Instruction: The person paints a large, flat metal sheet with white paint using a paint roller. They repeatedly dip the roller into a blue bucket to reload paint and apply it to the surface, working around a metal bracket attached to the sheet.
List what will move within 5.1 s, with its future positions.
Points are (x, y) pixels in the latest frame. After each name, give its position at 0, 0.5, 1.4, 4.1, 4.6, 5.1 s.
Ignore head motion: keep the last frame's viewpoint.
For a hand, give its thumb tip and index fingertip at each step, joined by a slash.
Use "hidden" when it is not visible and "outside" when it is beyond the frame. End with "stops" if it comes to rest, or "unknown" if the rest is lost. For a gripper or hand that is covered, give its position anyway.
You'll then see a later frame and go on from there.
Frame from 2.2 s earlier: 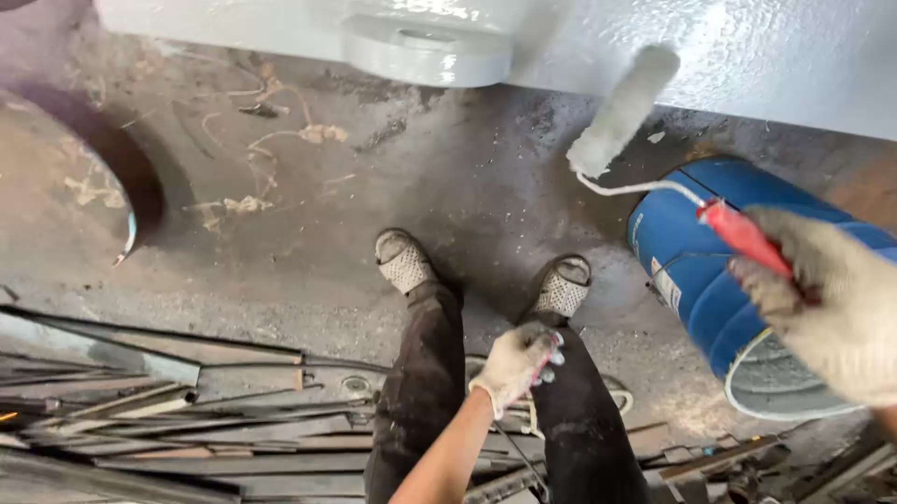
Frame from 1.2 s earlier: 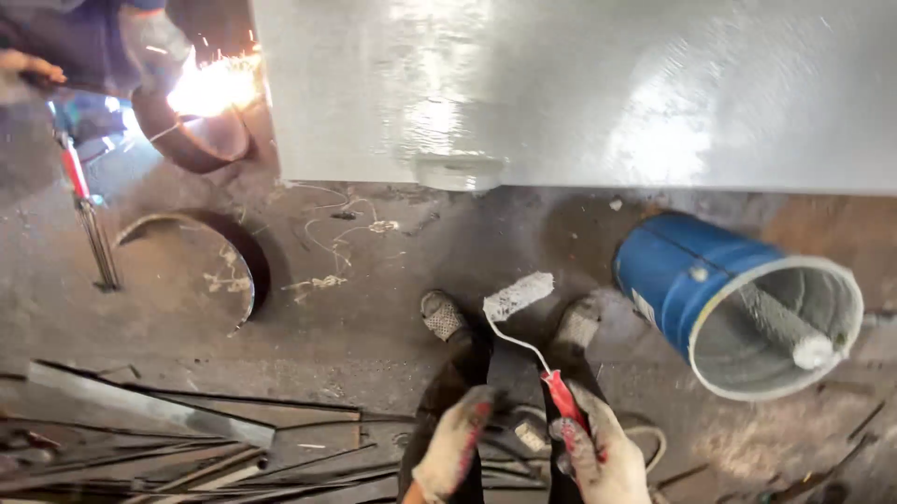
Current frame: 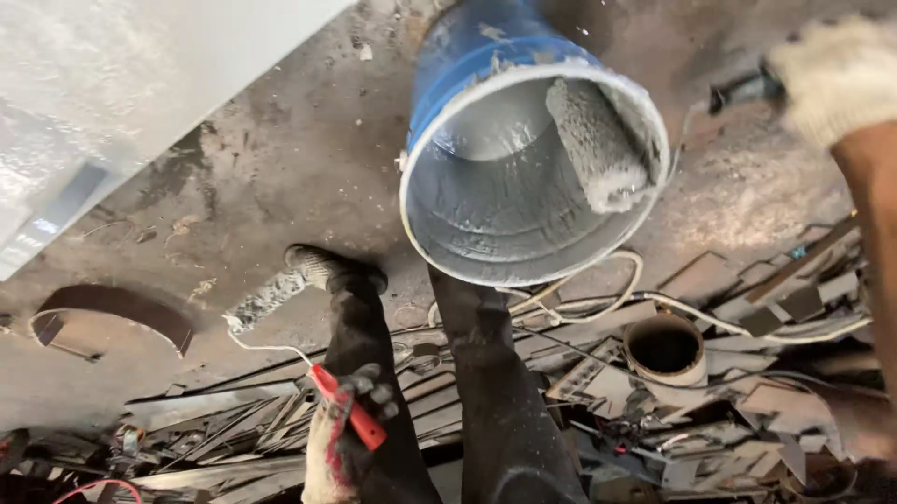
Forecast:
small paint roller with red handle: (294, 350) (406, 374) (557, 279) (534, 277) stops
large paint roller with black handle: (659, 175) (657, 185) (485, 139) (481, 166) (502, 113) (498, 103)
left hand: (340, 394)/(360, 384) (437, 416)/(437, 388) (589, 310)/(588, 308) unknown
right hand: (781, 99)/(782, 77) (646, 315)/(663, 308) (563, 203)/(584, 197) (535, 272)/(543, 220) (540, 201)/(547, 164) (536, 189)/(559, 176)

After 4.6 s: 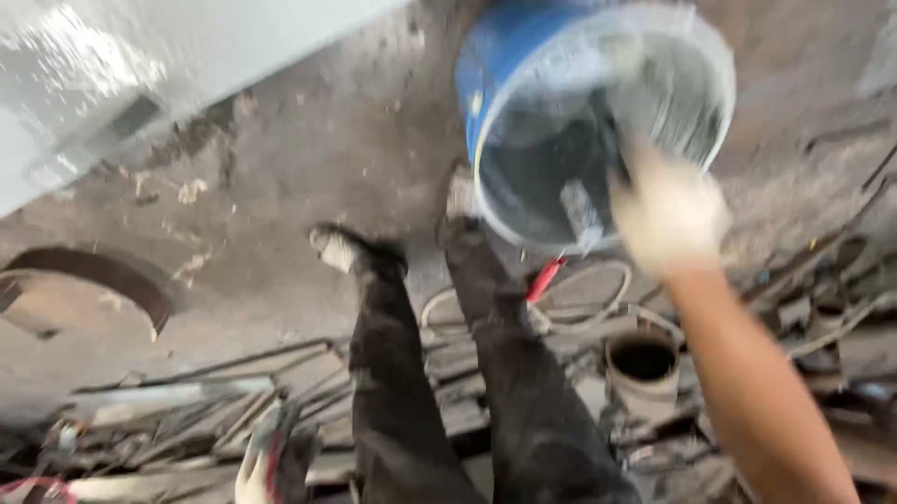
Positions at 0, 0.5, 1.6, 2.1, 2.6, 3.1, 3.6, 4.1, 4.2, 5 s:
large paint roller with black handle: (568, 98) (564, 90) (606, 205) (567, 132) (678, 158) (620, 192) (599, 217) (635, 210) (641, 224) (653, 227)
right hand: (612, 172)/(618, 141) (606, 163)/(625, 154) (697, 341)/(730, 291) (632, 215)/(639, 167) (702, 312)/(701, 277) (661, 321)/(658, 291) (663, 332)/(655, 333) (664, 319)/(658, 316) (666, 322)/(662, 320) (663, 337)/(660, 341)

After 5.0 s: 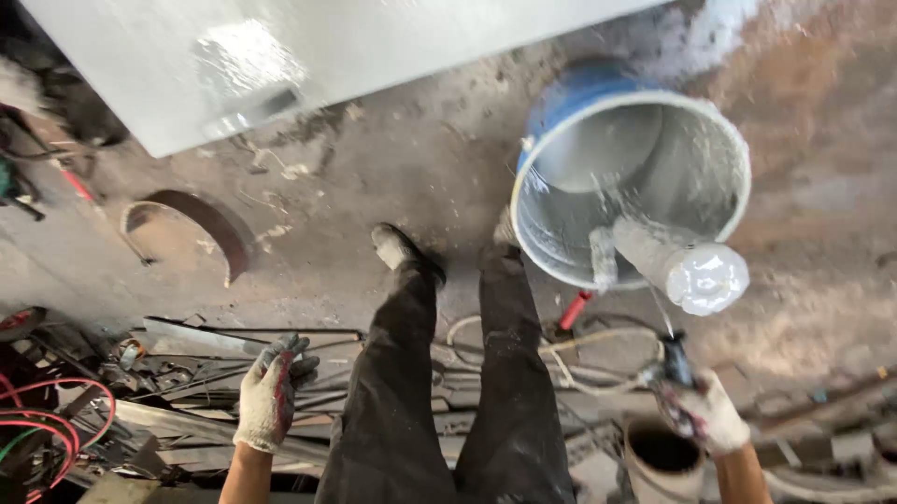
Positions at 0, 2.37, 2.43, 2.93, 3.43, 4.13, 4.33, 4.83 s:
large paint roller with black handle: (676, 284) outside outside outside outside outside outside (65, 31)
right hand: (665, 391)/(661, 395) outside outside outside outside outside outside (233, 88)/(252, 76)

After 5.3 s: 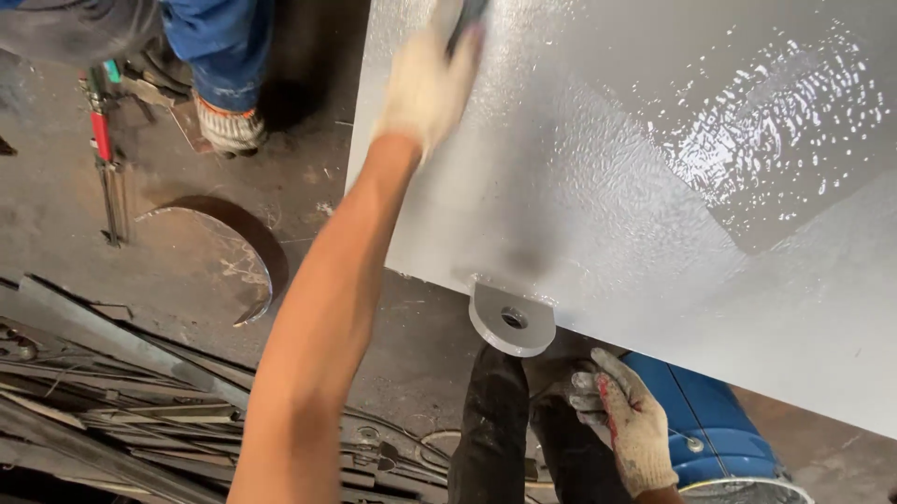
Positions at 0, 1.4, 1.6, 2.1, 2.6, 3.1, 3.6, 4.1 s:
large paint roller with black handle: (469, 11) (409, 194) (379, 255) (360, 302) (435, 263) (384, 273) (352, 269) (399, 281)
left hand: (469, 62)/(457, 27) (383, 258)/(369, 216) (339, 333)/(329, 298) (332, 383)/(319, 355) (366, 328)/(365, 290) (305, 317)/(319, 285) (255, 317)/(261, 298) (317, 353)/(327, 319)
right hand: (603, 380)/(598, 356) (605, 431)/(599, 408) (602, 443)/(597, 421) (559, 473)/(559, 447) (474, 455)/(475, 437) (467, 452)/(470, 434) (466, 447)/(470, 429) (479, 454)/(482, 429)

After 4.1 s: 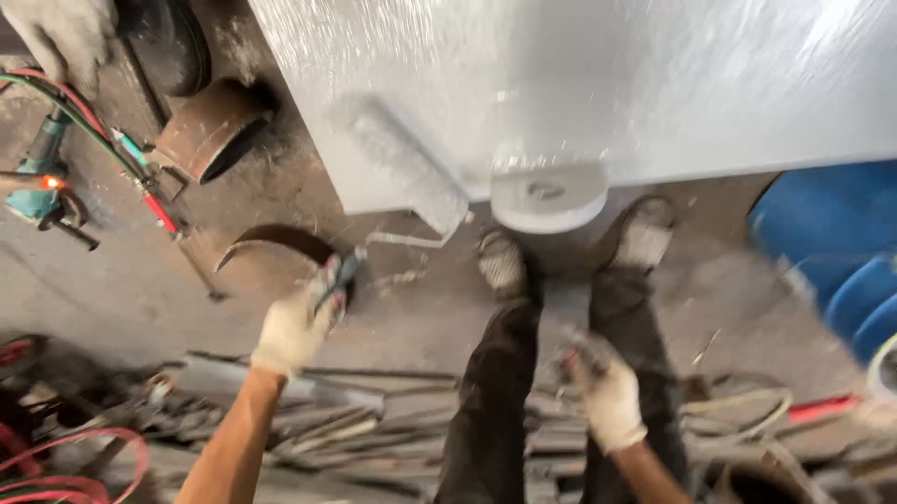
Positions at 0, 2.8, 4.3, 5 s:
large paint roller with black handle: (395, 199) (459, 64) (460, 105) (358, 166)
left hand: (340, 301)/(336, 265) (552, 497)/(558, 492) (510, 487)/(509, 474) (501, 487)/(506, 476)
right hand: (570, 358)/(566, 331) (574, 66)/(625, 33) (570, 152)/(586, 123) (434, 190)/(472, 175)

